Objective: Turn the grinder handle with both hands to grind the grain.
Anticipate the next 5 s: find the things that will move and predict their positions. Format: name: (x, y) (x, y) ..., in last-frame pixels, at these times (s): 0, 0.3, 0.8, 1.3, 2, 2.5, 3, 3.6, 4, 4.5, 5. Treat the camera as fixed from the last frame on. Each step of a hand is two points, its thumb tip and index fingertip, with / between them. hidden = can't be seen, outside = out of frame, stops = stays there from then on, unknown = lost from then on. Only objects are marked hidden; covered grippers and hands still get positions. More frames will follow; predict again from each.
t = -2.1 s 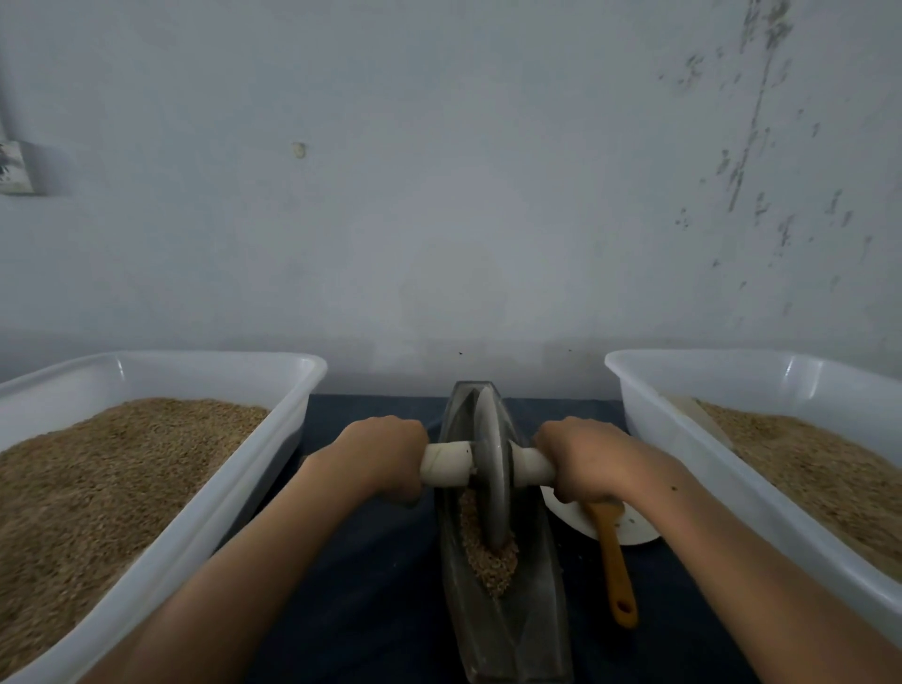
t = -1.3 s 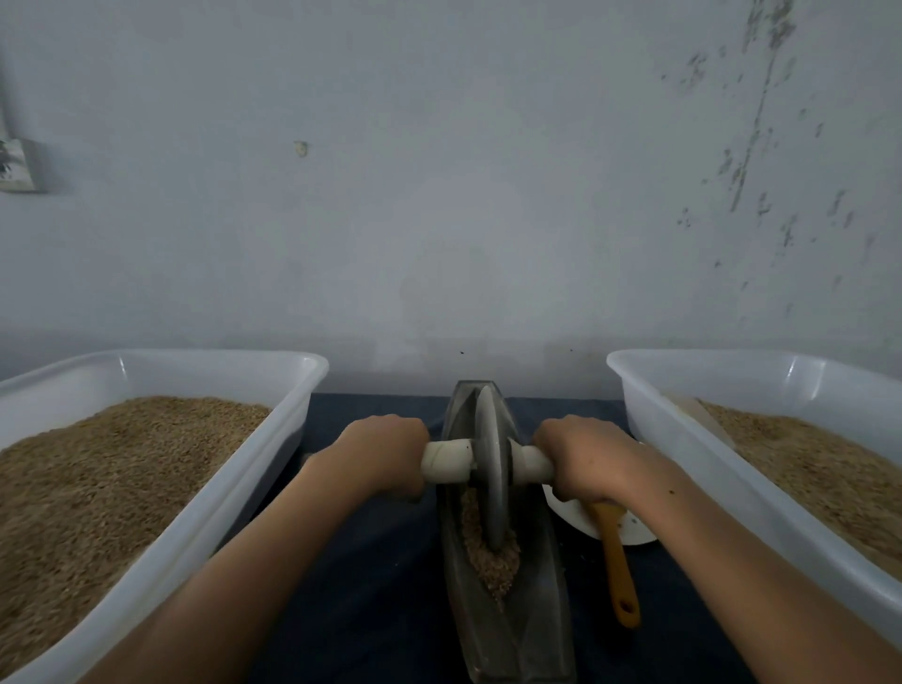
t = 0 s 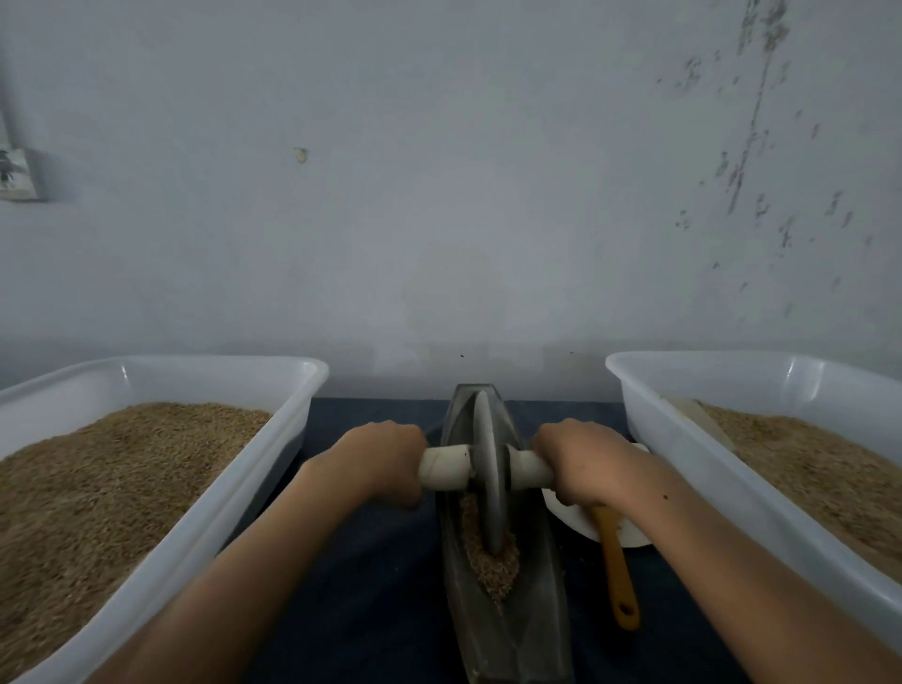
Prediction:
metal grinding wheel with white-wrapped handles: (489, 468) (488, 448) (490, 472) (491, 453) (492, 454) (490, 442) (488, 457) (488, 468) (487, 445) (488, 453) (490, 468)
left hand: (412, 495)/(417, 461) (425, 446)/(424, 426) (415, 498)/(418, 461) (421, 455)/(422, 431) (418, 460)/(420, 435) (427, 437)/(424, 418) (419, 472)/(419, 444) (409, 501)/(413, 464) (419, 442)/(420, 424) (420, 458)/(420, 432) (410, 500)/(413, 463)
right hand: (555, 476)/(538, 457) (547, 453)/(535, 432) (557, 480)/(542, 466) (550, 459)/(534, 447) (549, 462)/(533, 450) (539, 446)/(530, 431) (542, 453)/(529, 442) (548, 472)/(535, 458) (540, 438)/(529, 431) (547, 451)/(529, 439) (551, 473)/(540, 461)

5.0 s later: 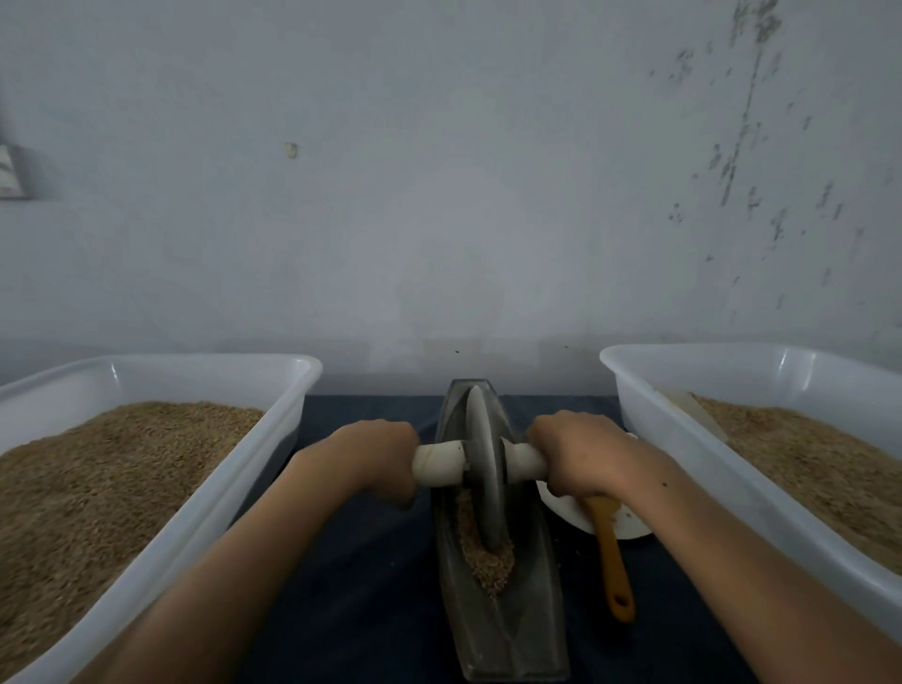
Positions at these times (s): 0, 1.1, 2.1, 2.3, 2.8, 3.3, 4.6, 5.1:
metal grinding wheel with white-wrapped handles: (485, 463) (485, 438) (486, 460) (485, 458) (486, 462) (484, 438) (485, 437) (486, 459)
left hand: (405, 496)/(408, 459) (420, 431)/(418, 412) (411, 478)/(415, 446) (414, 469)/(415, 443) (407, 484)/(410, 450) (420, 427)/(418, 410) (423, 433)/(422, 412) (410, 474)/(412, 442)
right hand: (546, 467)/(535, 455) (537, 433)/(526, 425) (553, 476)/(535, 457) (551, 464)/(536, 451) (551, 470)/(533, 454) (539, 437)/(529, 423) (539, 436)/(528, 431) (549, 472)/(531, 454)

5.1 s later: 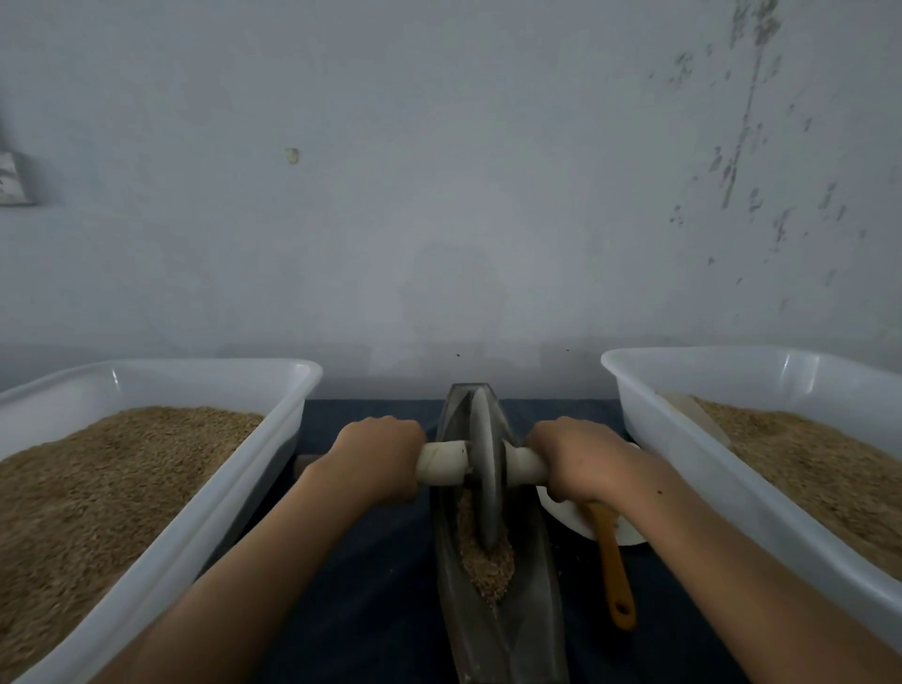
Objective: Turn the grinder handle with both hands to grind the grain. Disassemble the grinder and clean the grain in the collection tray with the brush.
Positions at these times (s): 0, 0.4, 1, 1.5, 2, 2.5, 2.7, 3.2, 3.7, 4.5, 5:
metal grinding wheel with white-wrapped handles: (486, 464) (485, 452) (481, 443) (486, 457) (486, 468) (486, 448) (482, 473) (486, 442) (489, 462) (432, 371) (369, 423)
left hand: (410, 479)/(412, 446) (415, 453)/(418, 431) (418, 441)/(417, 422) (414, 459)/(416, 434) (405, 495)/(411, 455) (415, 445)/(418, 423) (401, 505)/(408, 462) (423, 437)/(420, 418) (420, 476)/(414, 451) (406, 449)/(385, 427) (377, 497)/(353, 483)
right hand: (549, 477)/(531, 459) (541, 456)/(528, 442) (535, 440)/(523, 425) (547, 463)/(529, 445) (553, 477)/(536, 460) (543, 451)/(528, 436) (550, 482)/(534, 464) (542, 437)/(532, 433) (554, 475)/(525, 459) (477, 318)/(453, 326) (370, 373)/(370, 368)

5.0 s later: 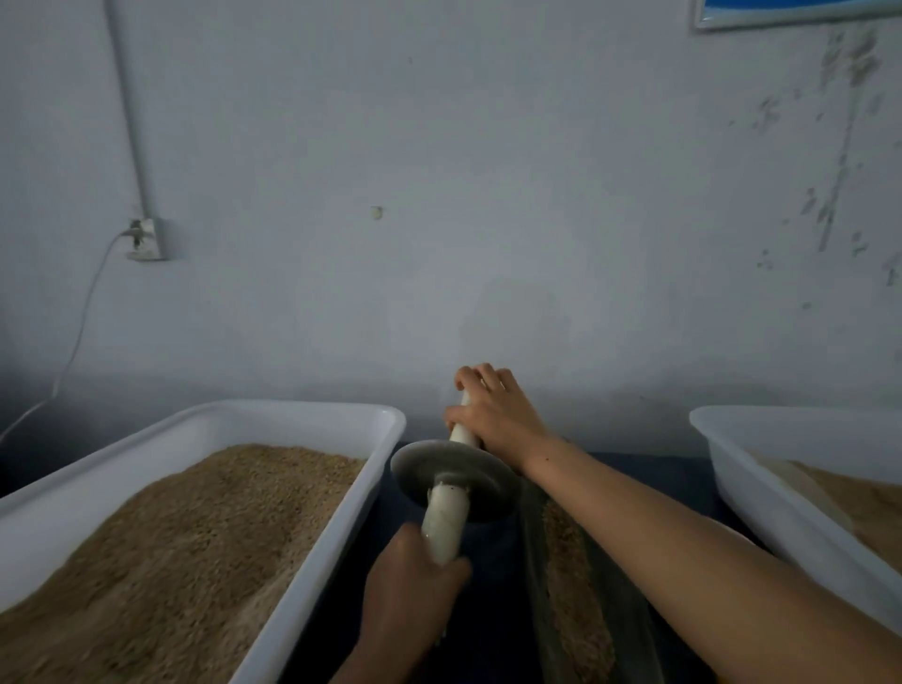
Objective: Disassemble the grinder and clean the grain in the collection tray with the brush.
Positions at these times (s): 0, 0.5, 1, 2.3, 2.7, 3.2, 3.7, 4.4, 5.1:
metal grinding wheel with white-wrapped handles: (454, 478) (442, 483) (443, 489) stops
boat-shaped metal grinder trough: (581, 585) (581, 585) (581, 585) (584, 580) (582, 574) (576, 581) (572, 498) (313, 432) (250, 429)
orange-handled brush: (723, 645) (723, 645) (723, 645) (723, 645) (723, 645) (718, 632) (736, 476) (371, 377) (277, 359)
left hand: (465, 557)/(441, 540) (454, 546)/(429, 541) (467, 547)/(413, 494) (563, 505)/(590, 532) (544, 492)/(584, 515) (545, 510)/(576, 522) (540, 434)/(563, 449) (303, 382)/(329, 396) (241, 385)/(260, 395)
right hand: (452, 426)/(451, 420) (439, 437)/(438, 429) (503, 460)/(478, 412) (598, 522)/(603, 543) (619, 492)/(633, 544) (724, 622)/(663, 584) (678, 456)/(673, 462) (393, 370)/(379, 385) (301, 347)/(286, 360)

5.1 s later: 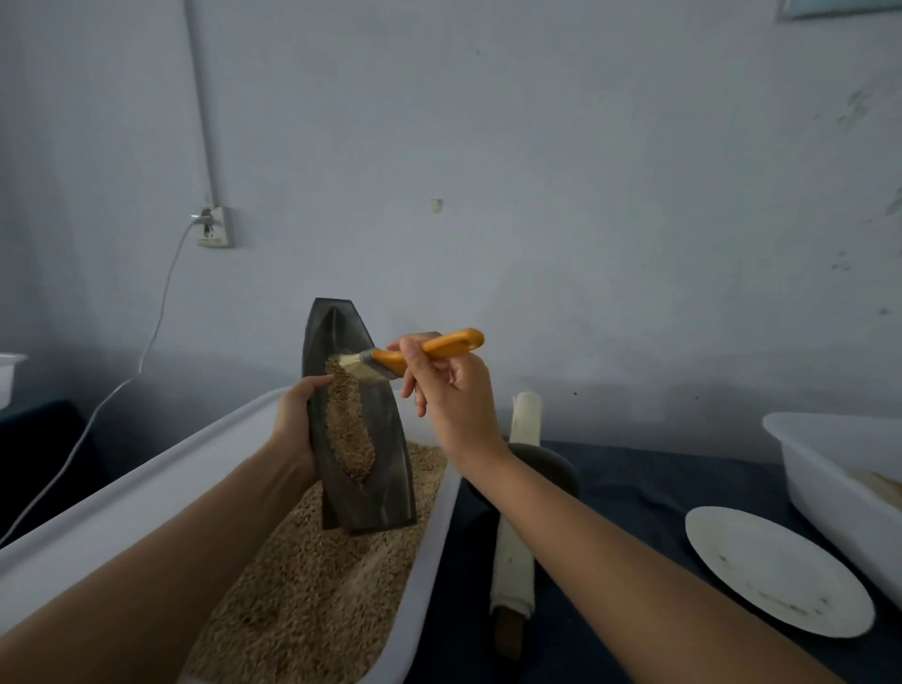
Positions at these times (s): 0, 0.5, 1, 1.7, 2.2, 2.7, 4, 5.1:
boat-shaped metal grinder trough: (354, 416) (364, 426) (359, 422) (365, 429) (362, 425) (355, 412) (339, 392) (341, 391)
orange-handled brush: (404, 357) (388, 393) (389, 341) (392, 345) (390, 401) (387, 414) (391, 412) (384, 431)
left hand: (340, 375)/(356, 384) (347, 373)/(377, 396) (344, 373)/(364, 388) (354, 376)/(374, 390) (350, 374)/(365, 391) (344, 363)/(341, 349) (326, 354)/(312, 323) (328, 351)/(313, 318)
right hand: (412, 344)/(394, 355) (388, 374)/(378, 395) (396, 328)/(388, 347) (397, 331)/(391, 349) (388, 376)/(383, 407) (391, 388)/(381, 416) (394, 386)/(378, 413) (380, 395)/(380, 423)

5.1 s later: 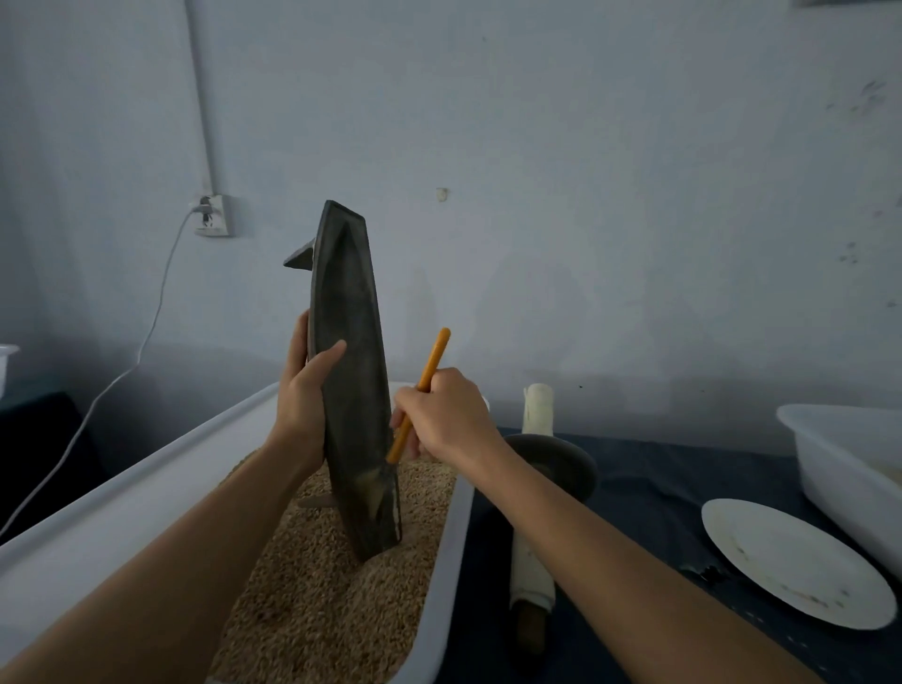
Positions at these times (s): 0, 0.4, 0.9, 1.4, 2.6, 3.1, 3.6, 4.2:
boat-shaped metal grinder trough: (354, 381) (357, 381) (337, 363) (322, 361) (350, 381) (356, 387) (351, 376) (334, 366)
orange-handled brush: (409, 420) (424, 416) (445, 433) (449, 441) (385, 261) (386, 333) (412, 405) (434, 449)
left hand: (342, 340)/(325, 306) (349, 341)/(337, 306) (330, 333)/(310, 294) (311, 332)/(288, 301) (334, 341)/(329, 312) (342, 346)/(339, 324) (342, 342)/(329, 304) (325, 338)/(306, 300)
right hand: (396, 385)/(396, 413) (429, 380)/(418, 414) (457, 398)/(434, 428) (462, 414)/(441, 440) (393, 255)/(380, 255) (393, 324)/(373, 336) (404, 386)/(392, 418) (438, 425)/(428, 454)

